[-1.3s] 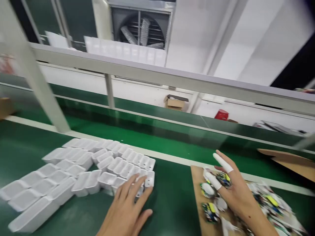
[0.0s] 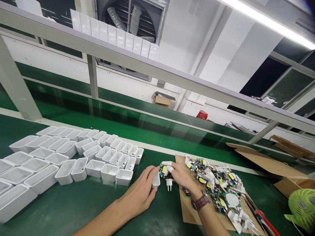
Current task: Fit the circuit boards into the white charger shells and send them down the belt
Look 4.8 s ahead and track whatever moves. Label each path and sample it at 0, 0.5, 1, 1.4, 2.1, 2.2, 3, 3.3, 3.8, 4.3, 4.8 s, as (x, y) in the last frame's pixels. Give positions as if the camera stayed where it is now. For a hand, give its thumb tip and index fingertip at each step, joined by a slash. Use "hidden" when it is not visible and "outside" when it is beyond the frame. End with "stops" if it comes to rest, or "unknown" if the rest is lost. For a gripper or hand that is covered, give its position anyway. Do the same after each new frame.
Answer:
left hand: (152, 186)/(161, 168) (153, 186)/(156, 163) (155, 183)/(156, 160) (152, 177)/(156, 158) (153, 179)/(159, 159) (154, 179)/(159, 159) (155, 178)/(160, 161) (155, 179)/(159, 161) (156, 179)/(161, 160) (157, 180)/(161, 160) (157, 179)/(158, 162)
right hand: (171, 164)/(164, 162) (170, 174)/(166, 162) (175, 177)/(173, 161) (173, 180)/(170, 165) (171, 180)/(168, 165) (171, 180)/(167, 165) (172, 179)/(169, 163) (172, 179)/(170, 163) (173, 178)/(170, 162) (172, 180)/(170, 163) (168, 178)/(163, 170)

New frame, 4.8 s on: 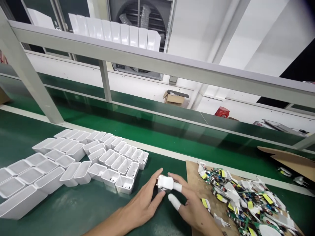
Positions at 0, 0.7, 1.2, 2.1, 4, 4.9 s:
white charger shell: (163, 184) (173, 182) (177, 180) (178, 192) (170, 139) (170, 139)
circuit board with white plug: (166, 182) (172, 178) (177, 176) (184, 181) (172, 133) (172, 133)
white charger shell: (125, 185) (125, 185) (125, 185) (125, 185) (155, 194) (157, 181)
circuit board with white plug: hidden hidden hidden hidden (175, 186) (179, 174)
left hand: (160, 191)/(162, 169) (157, 179)/(157, 167) (157, 179)/(156, 167) (165, 196)/(161, 172) (150, 196)/(150, 202) (157, 190)/(159, 167)
right hand: (173, 192)/(167, 181) (170, 193)/(165, 183) (169, 192)/(165, 181) (176, 182)/(168, 181) (184, 195)/(174, 176) (184, 188)/(186, 169)

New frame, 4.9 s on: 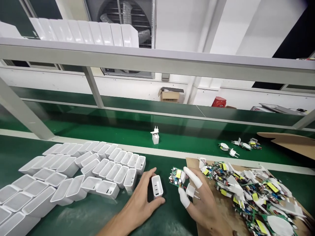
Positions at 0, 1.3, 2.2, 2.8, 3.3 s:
white charger shell: (157, 186) (159, 189) (159, 188) (165, 190) (169, 187)
circuit board with white plug: (177, 177) (167, 188) (167, 188) (162, 190) (164, 185)
left hand: (157, 196)/(156, 171) (156, 193)/(157, 170) (157, 193)/(158, 170) (158, 201)/(160, 172) (163, 202)/(154, 169)
right hand: (184, 191)/(184, 170) (179, 199)/(173, 179) (180, 198)/(174, 179) (177, 198)/(172, 183) (176, 196)/(166, 191)

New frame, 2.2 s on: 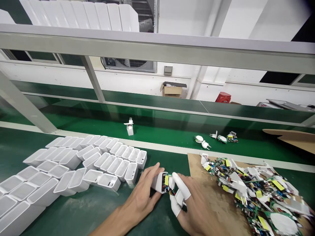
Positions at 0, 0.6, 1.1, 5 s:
white charger shell: (130, 130) (130, 130) (130, 130) (56, 118)
circuit board with white plug: (130, 124) (130, 124) (130, 124) (52, 114)
white charger shell: (159, 182) (166, 184) (170, 182) (125, 133)
circuit board with white plug: (168, 182) (163, 184) (164, 179) (125, 127)
left hand: (157, 187)/(158, 165) (158, 195)/(160, 167) (164, 196)/(155, 164) (72, 119)/(69, 116)
right hand: (181, 193)/(174, 174) (178, 193)/(172, 178) (176, 191)/(167, 185) unknown

